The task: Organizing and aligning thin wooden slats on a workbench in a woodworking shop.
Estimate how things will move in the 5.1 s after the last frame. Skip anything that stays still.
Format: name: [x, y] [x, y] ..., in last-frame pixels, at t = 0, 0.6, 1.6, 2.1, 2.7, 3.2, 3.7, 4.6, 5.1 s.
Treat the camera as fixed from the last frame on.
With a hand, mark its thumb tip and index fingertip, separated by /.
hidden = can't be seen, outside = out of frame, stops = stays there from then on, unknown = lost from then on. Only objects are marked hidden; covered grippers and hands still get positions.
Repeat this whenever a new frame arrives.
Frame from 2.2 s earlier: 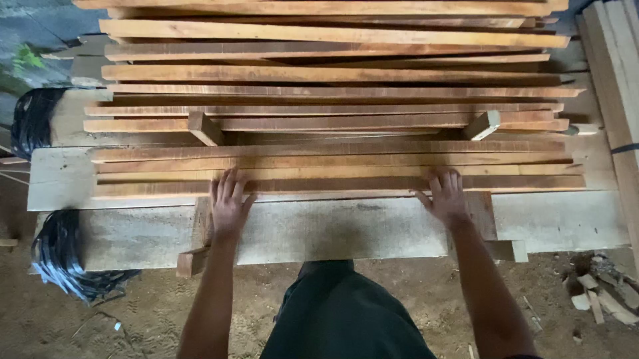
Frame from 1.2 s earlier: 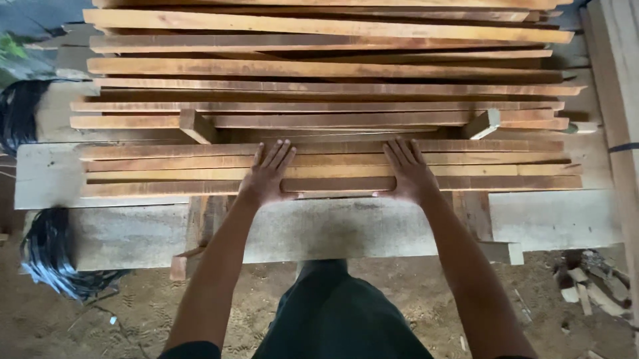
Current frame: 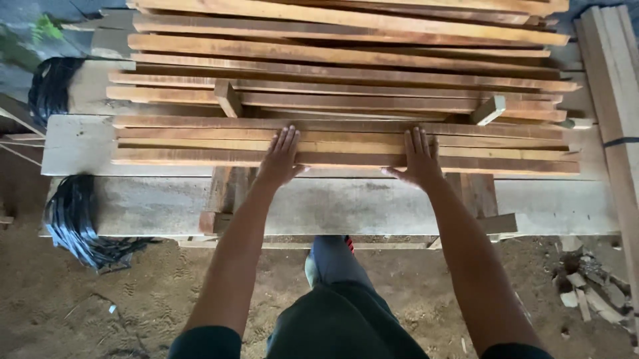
pinkish-brown wooden slat: [336, 89] [336, 89] [336, 89] [336, 89] [336, 89] [336, 89] [336, 89] [341, 87] [334, 70]
left hand: [303, 170]/[298, 132] [282, 169]/[271, 122] [287, 178]/[271, 122] [292, 172]/[274, 121] [287, 143]/[276, 118] [284, 140]/[275, 115] [280, 139]/[273, 119] [269, 103]/[264, 87] [267, 76]/[262, 69]
right hand: [386, 171]/[406, 130] [402, 173]/[420, 124] [399, 178]/[418, 124] [400, 155]/[418, 122] [403, 137]/[419, 117] [407, 151]/[414, 118] [407, 145]/[414, 119] [405, 100]/[411, 83] [412, 91]/[419, 82]

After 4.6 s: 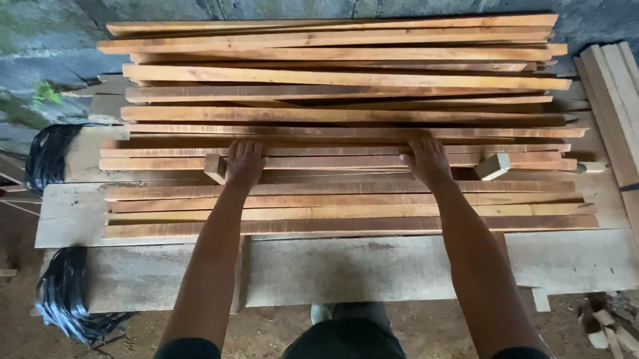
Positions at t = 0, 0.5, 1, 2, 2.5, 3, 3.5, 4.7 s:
pinkish-brown wooden slat: [335, 151] [328, 136] [335, 150] [320, 254] [318, 267] [329, 272] [329, 257] [330, 250]
left hand: [263, 162]/[258, 146] [260, 140]/[254, 133] [242, 144]/[236, 132] [233, 231]/[229, 226] [232, 253]/[232, 247] [254, 268]/[245, 256] [259, 269]/[253, 255] [276, 247]/[264, 232]
right hand: [403, 158]/[409, 142] [411, 147]/[418, 138] [427, 138]/[437, 127] [448, 227]/[454, 231] [434, 254]/[436, 249] [427, 265]/[433, 251] [416, 256]/[419, 243] [410, 248]/[424, 234]

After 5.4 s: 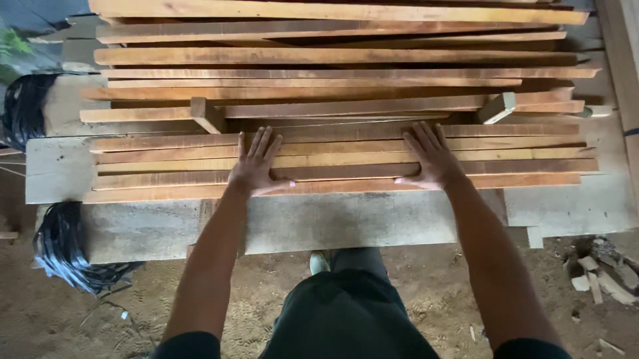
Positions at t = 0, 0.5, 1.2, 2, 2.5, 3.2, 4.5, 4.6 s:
orange wooden slat with dark tip: [337, 56] [337, 56] [337, 56] [337, 56] [340, 58] [330, 63] [341, 70] [341, 70]
pale yellow wooden slat: [339, 11] [339, 11] [339, 11] [339, 11] [339, 11] [339, 11] [333, 33] [336, 34]
left hand: [293, 187]/[282, 137] [286, 167]/[271, 131] [286, 155]/[269, 132] [271, 119]/[265, 114] [265, 57]/[263, 39] [258, 51]/[255, 47] [254, 21]/[249, 17] [252, 29]/[245, 20]
right hand: [402, 178]/[402, 135] [403, 169]/[409, 133] [404, 160]/[410, 127] [421, 118]/[424, 103] [411, 67]/[421, 48] [431, 54]/[436, 53] [413, 37]/[417, 23] [421, 36]/[427, 34]

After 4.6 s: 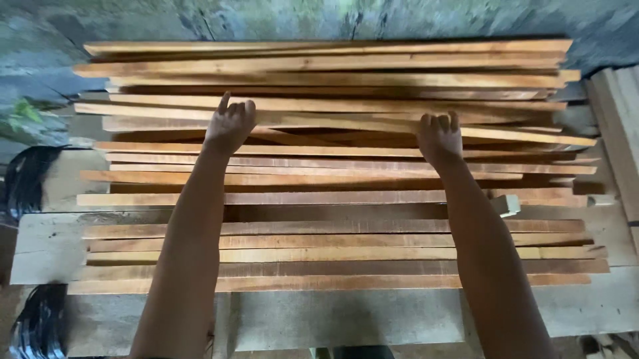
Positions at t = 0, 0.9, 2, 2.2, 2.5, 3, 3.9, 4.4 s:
pale yellow wooden slat: [336, 121] [343, 206] [354, 288] [355, 297] [354, 298] [349, 290] [342, 284] [345, 286]
left hand: [254, 115]/[247, 108] [230, 211]/[230, 199] [240, 288]/[237, 275] [261, 305]/[247, 283] [263, 310]/[250, 293] [261, 299]/[251, 284] [306, 297]/[308, 247] [305, 296]/[306, 245]
right hand: [420, 124]/[426, 124] [448, 223]/[451, 204] [435, 292]/[449, 279] [433, 303]/[448, 290] [425, 303]/[436, 288] [416, 297]/[428, 278] [398, 293]/[399, 245] [398, 295]/[406, 244]

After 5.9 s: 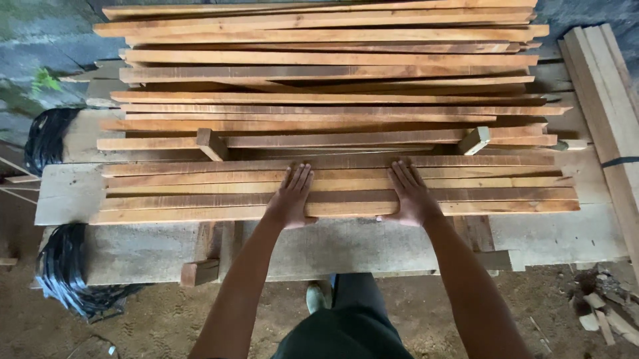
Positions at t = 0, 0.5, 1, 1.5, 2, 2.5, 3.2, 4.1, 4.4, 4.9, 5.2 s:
pale yellow wooden slat: [336, 209] [341, 208] [336, 213] [333, 206] [348, 207] [355, 207] [350, 208] [344, 208] [348, 209] [349, 209] [339, 213]
row of side-by-side wooden slats: [335, 179] [340, 178] [338, 183] [335, 178] [351, 178] [358, 178] [353, 179] [347, 180] [351, 180] [351, 180] [340, 183]
left hand: [312, 222]/[312, 173] [321, 220]/[316, 169] [383, 224]/[379, 173] [383, 216]/[377, 165] [443, 214]/[430, 169] [442, 218]/[447, 170] [437, 217]/[443, 170] [439, 217]/[443, 170] [440, 217]/[443, 171] [443, 215]/[445, 170] [448, 221]/[449, 174]
right hand: [385, 219]/[388, 170] [384, 218]/[391, 167] [397, 216]/[396, 171] [491, 221]/[496, 166] [487, 217]/[500, 166] [489, 216]/[501, 168] [486, 215]/[496, 170] [479, 217]/[492, 169] [461, 217]/[466, 171] [456, 217]/[461, 166] [452, 225]/[456, 166]

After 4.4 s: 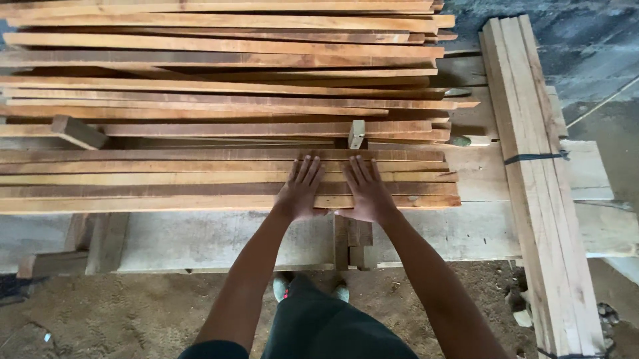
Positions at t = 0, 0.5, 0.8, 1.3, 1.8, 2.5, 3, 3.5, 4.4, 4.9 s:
pale yellow wooden slat: [216, 203] [220, 203] [212, 208] [215, 207] [206, 207] [199, 209] [206, 206] [200, 206] [183, 213] [173, 209]
row of side-by-side wooden slats: [220, 174] [224, 173] [214, 176] [214, 178] [207, 178] [200, 179] [207, 176] [201, 175] [181, 185] [169, 180]
left hand: [324, 214]/[324, 166] [328, 212]/[327, 166] [331, 218]/[328, 170] [208, 210]/[204, 169] [210, 221]/[201, 171] [173, 221]/[164, 173] [172, 220]/[158, 169] [174, 221]/[159, 170] [83, 224]/[61, 171] [76, 220]/[52, 172]
right hand: [339, 214]/[342, 167] [338, 214]/[342, 162] [335, 222]/[340, 162] [311, 220]/[337, 161] [246, 220]/[247, 169] [241, 222]/[240, 170] [241, 217]/[239, 168] [242, 218]/[242, 167] [174, 220]/[169, 169] [124, 219]/[122, 167]

